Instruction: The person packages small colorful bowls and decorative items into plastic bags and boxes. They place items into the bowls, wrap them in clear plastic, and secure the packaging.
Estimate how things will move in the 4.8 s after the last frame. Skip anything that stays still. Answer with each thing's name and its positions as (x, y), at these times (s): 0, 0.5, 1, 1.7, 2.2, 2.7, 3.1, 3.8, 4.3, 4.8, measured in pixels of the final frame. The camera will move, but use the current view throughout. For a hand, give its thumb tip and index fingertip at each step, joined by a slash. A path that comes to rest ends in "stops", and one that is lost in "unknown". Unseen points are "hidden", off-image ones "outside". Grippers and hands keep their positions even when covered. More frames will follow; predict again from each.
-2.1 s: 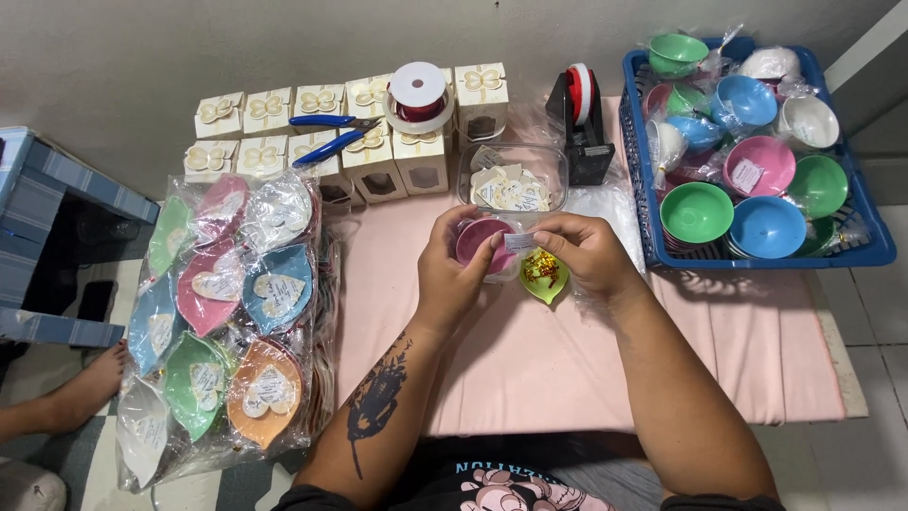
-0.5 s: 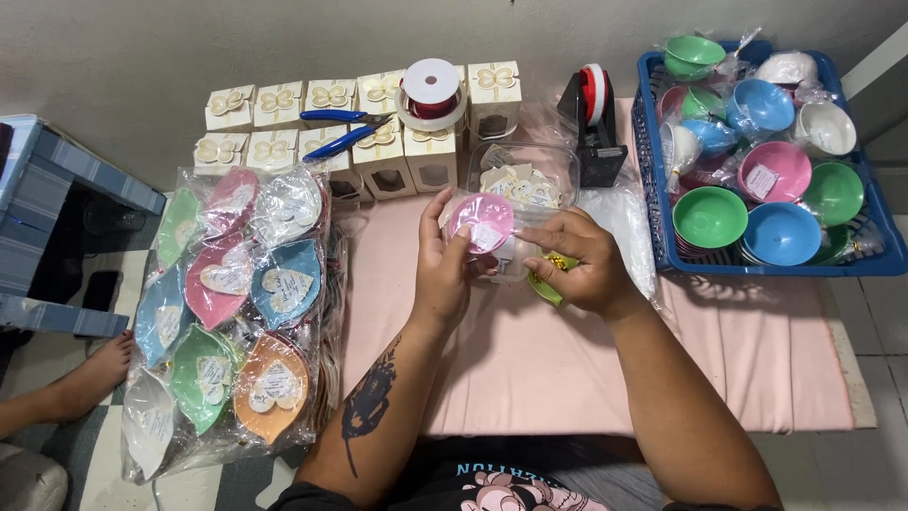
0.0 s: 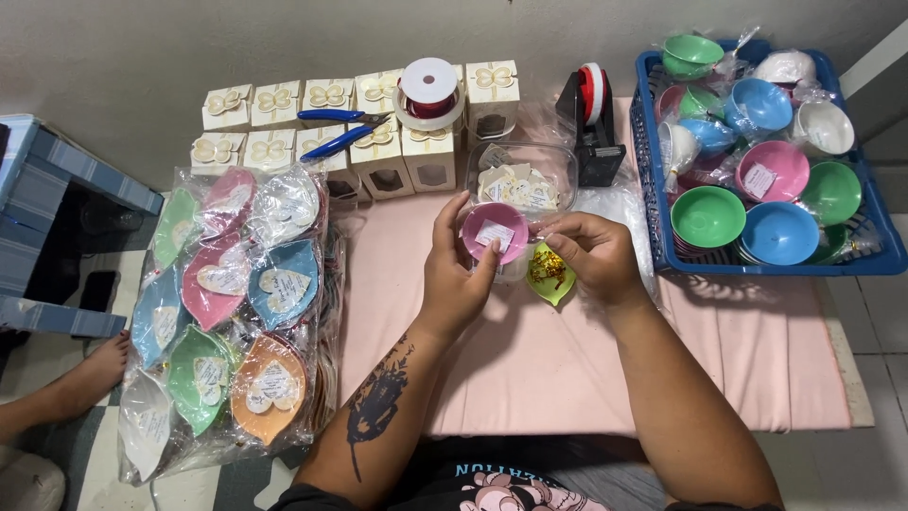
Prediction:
pink bowl in clear plastic bag: (494, 234) (508, 240) (511, 251) (510, 256) (509, 255) (501, 256) (469, 238) (505, 277) (506, 277) (477, 246)
small white paper label: (494, 236) (502, 240) (505, 255) (500, 255) (499, 257) (498, 264) hidden hidden hidden hidden
left hand: (493, 242)/(460, 192) (511, 255)/(484, 201) (527, 269)/(515, 209) (534, 267)/(512, 218) (533, 268)/(511, 217) (526, 264)/(509, 226) (442, 212)/(483, 215) (504, 241)/(537, 268) (506, 239)/(537, 270) (456, 217)/(498, 226)
right hand: (546, 237)/(541, 234) (540, 235)/(543, 227) (536, 237)/(540, 235) (532, 240)/(537, 242) (530, 236)/(531, 238) (553, 235)/(553, 231) (510, 290)/(506, 247) (552, 252)/(545, 212) (554, 227)/(567, 247) (516, 275)/(515, 248)

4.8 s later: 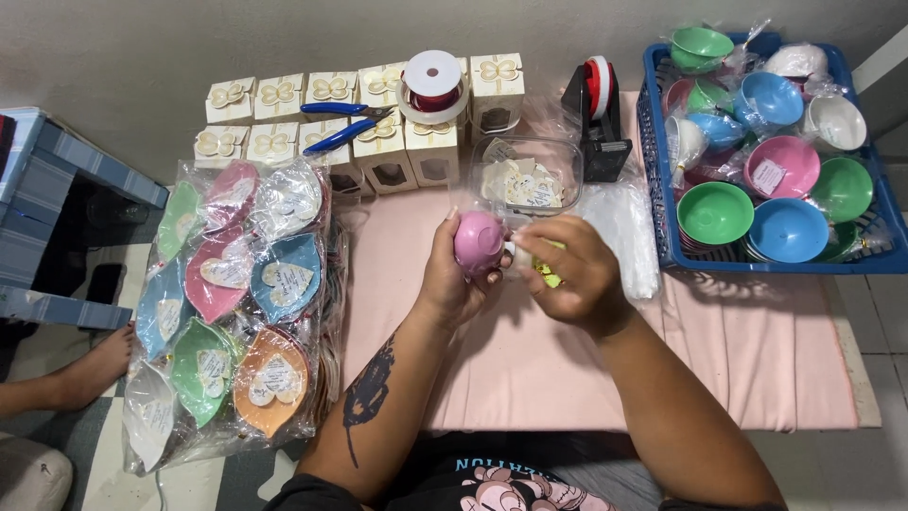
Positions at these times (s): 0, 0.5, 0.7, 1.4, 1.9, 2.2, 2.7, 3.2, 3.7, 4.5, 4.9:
pink bowl in clear plastic bag: (478, 241) (475, 238) (481, 240) (497, 244) (502, 255) (503, 259) (508, 264) (510, 271) (517, 293) (518, 299) (517, 307)
left hand: (457, 212)/(499, 221) (451, 214)/(482, 210) (458, 213)/(487, 210) (473, 238)/(502, 212) (502, 254)/(510, 221) (532, 269)/(517, 224) (529, 274)/(524, 230) (523, 273)/(532, 263) (529, 288)/(528, 307) (531, 295)/(529, 313) (537, 300)/(533, 325)
right hand: (517, 270)/(516, 243) (492, 277)/(488, 238) (495, 275)/(493, 234) (507, 268)/(506, 233) (510, 258)/(511, 242) (522, 249)/(522, 246) (528, 250)/(528, 248) (562, 244)/(596, 204) (524, 283)/(502, 253) (535, 272)/(524, 239) (534, 281)/(525, 278)

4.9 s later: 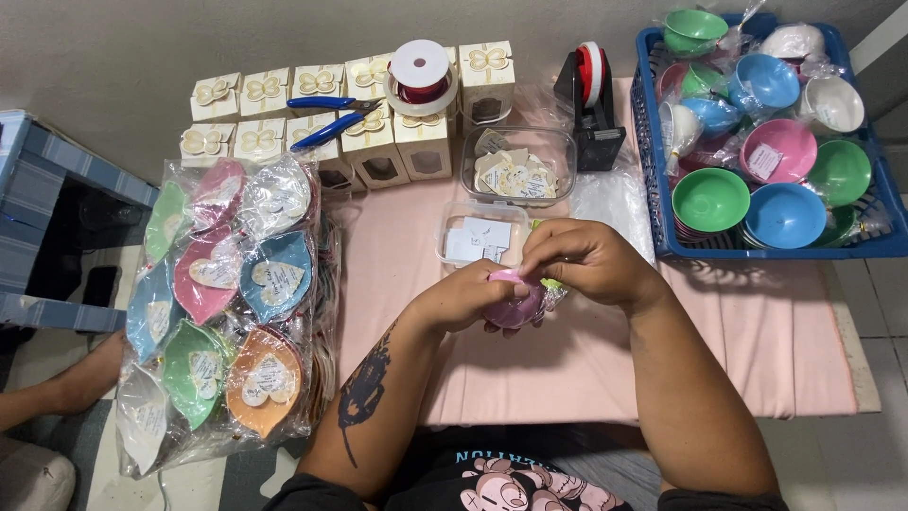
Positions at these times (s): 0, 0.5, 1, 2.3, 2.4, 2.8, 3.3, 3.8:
pink bowl in clear plastic bag: (512, 299) (510, 305) (514, 294) (502, 262) (501, 261) (485, 251) (494, 260) (505, 283)
left hand: (532, 292)/(528, 317) (529, 297)/(528, 319) (534, 285)/(543, 302) (526, 257)/(527, 222) (524, 255)/(526, 219) (500, 249)/(506, 250) (503, 240)/(521, 249) (515, 265)/(529, 284)
right hand: (529, 273)/(519, 270) (535, 290)/(526, 283) (529, 265)/(523, 270) (530, 239)/(540, 241) (527, 237)/(534, 238) (522, 241)/(515, 226) (528, 248)/(524, 217) (531, 268)/(542, 192)

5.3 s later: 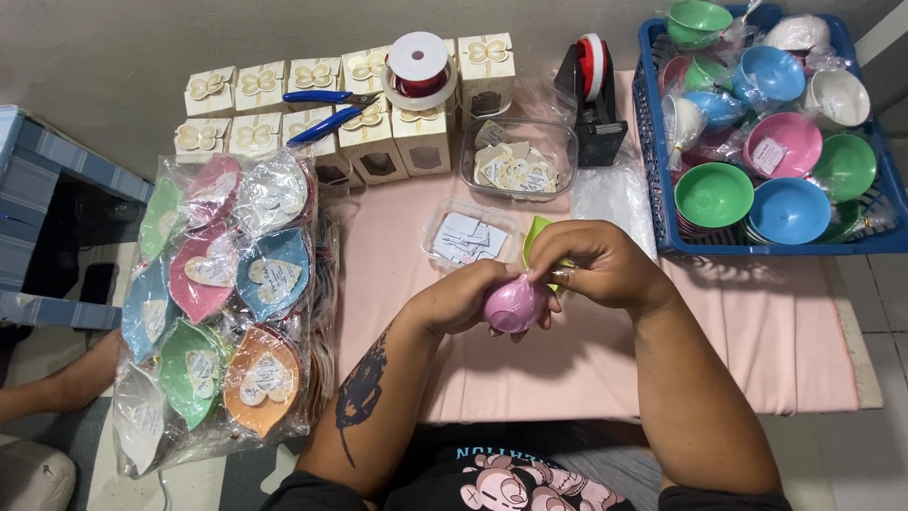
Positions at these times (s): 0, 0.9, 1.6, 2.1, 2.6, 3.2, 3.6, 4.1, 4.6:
pink bowl in clear plastic bag: (515, 304) (497, 262) (493, 258) (493, 254) (493, 254) (496, 257) (497, 255) (499, 259) (505, 255)
left hand: (522, 271)/(555, 300) (492, 243)/(515, 219) (512, 261)/(518, 235) (513, 257)/(513, 228) (510, 258)/(513, 233) (510, 256)/(515, 236) (508, 250)/(511, 234) (513, 253)/(514, 240) (519, 259)/(523, 225)
right hand: (538, 277)/(533, 274) (519, 256)/(514, 239) (515, 249)/(525, 207) (516, 243)/(521, 231) (517, 258)/(506, 233) (522, 245)/(522, 245) (527, 240)/(520, 237) (525, 249)/(524, 242) (534, 233)/(532, 223)

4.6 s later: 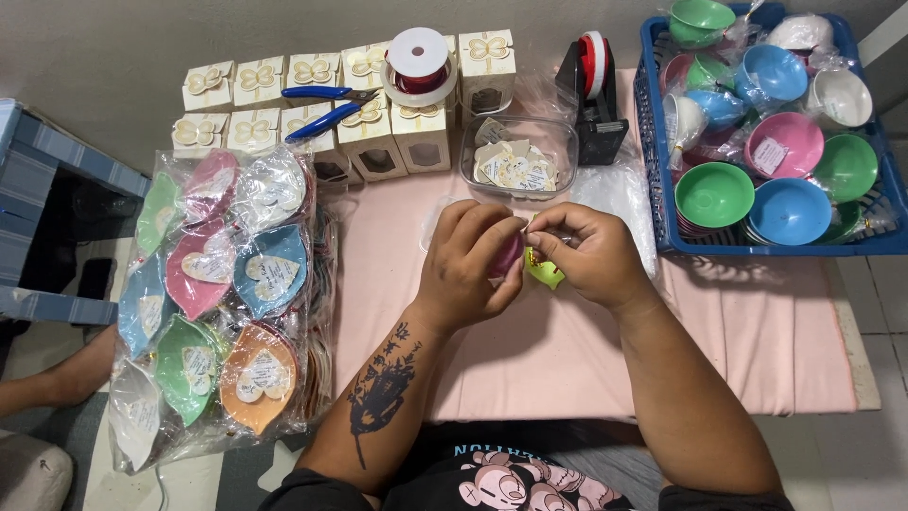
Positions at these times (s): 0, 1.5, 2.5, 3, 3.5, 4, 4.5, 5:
pink bowl in clear plastic bag: (505, 254) (502, 246) (505, 239) (508, 243) (509, 241) (499, 264) (506, 283) (517, 288)
left hand: (519, 258)/(523, 223) (505, 253)/(510, 218) (516, 247)/(515, 218) (523, 256)/(516, 207) (519, 260)/(522, 251) (528, 279)/(518, 245) (528, 266)/(529, 261) (533, 265)/(536, 267)
right hand: (535, 231)/(533, 222) (532, 236)/(530, 234) (535, 234)/(530, 221) (539, 230)/(536, 225) (539, 229)/(537, 227) (521, 253)/(519, 255) (524, 251)/(518, 253) (540, 241)/(523, 233)

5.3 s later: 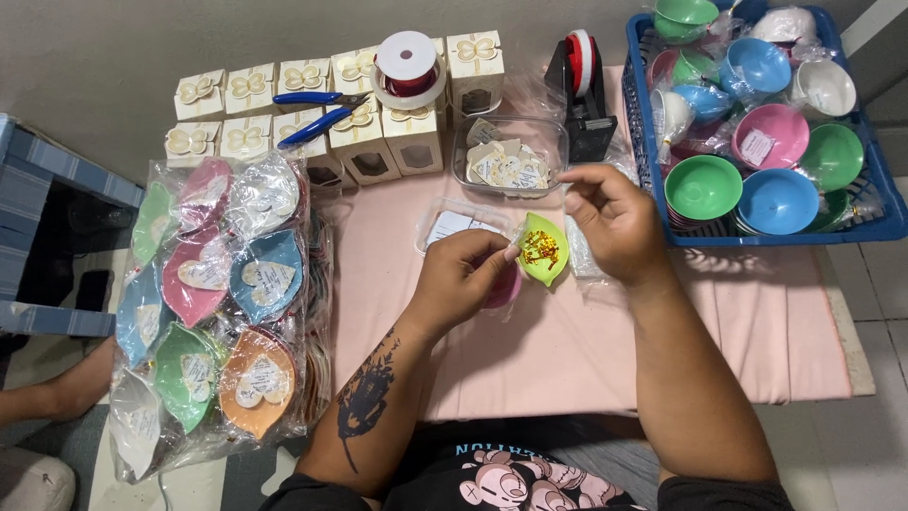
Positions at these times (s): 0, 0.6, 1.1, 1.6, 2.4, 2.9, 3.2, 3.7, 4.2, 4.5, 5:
pink bowl in clear plastic bag: (501, 281) (503, 279) (476, 251) (486, 259) (489, 258) (490, 254) (493, 258) (495, 259) (498, 263) stops
gold twist tie: hidden hidden hidden hidden hidden hidden hidden hidden (536, 235) (518, 229) (506, 231)
left hand: (511, 245)/(516, 253) (514, 246)/(517, 252) (461, 214)/(473, 224) (477, 220)/(484, 232) (481, 219)/(486, 231) (483, 217)/(490, 228) (486, 221)/(492, 233) (486, 224)/(494, 235) (493, 228)/(500, 237) stops
right hand: (568, 197)/(561, 174) (533, 214)/(532, 217) (498, 396)/(487, 383) outside (431, 489)/(419, 482) (547, 235)/(545, 227) (537, 244)/(534, 239) (534, 240)/(537, 239) (536, 231)/(539, 229) (530, 223)/(526, 223) (511, 240)/(511, 218)

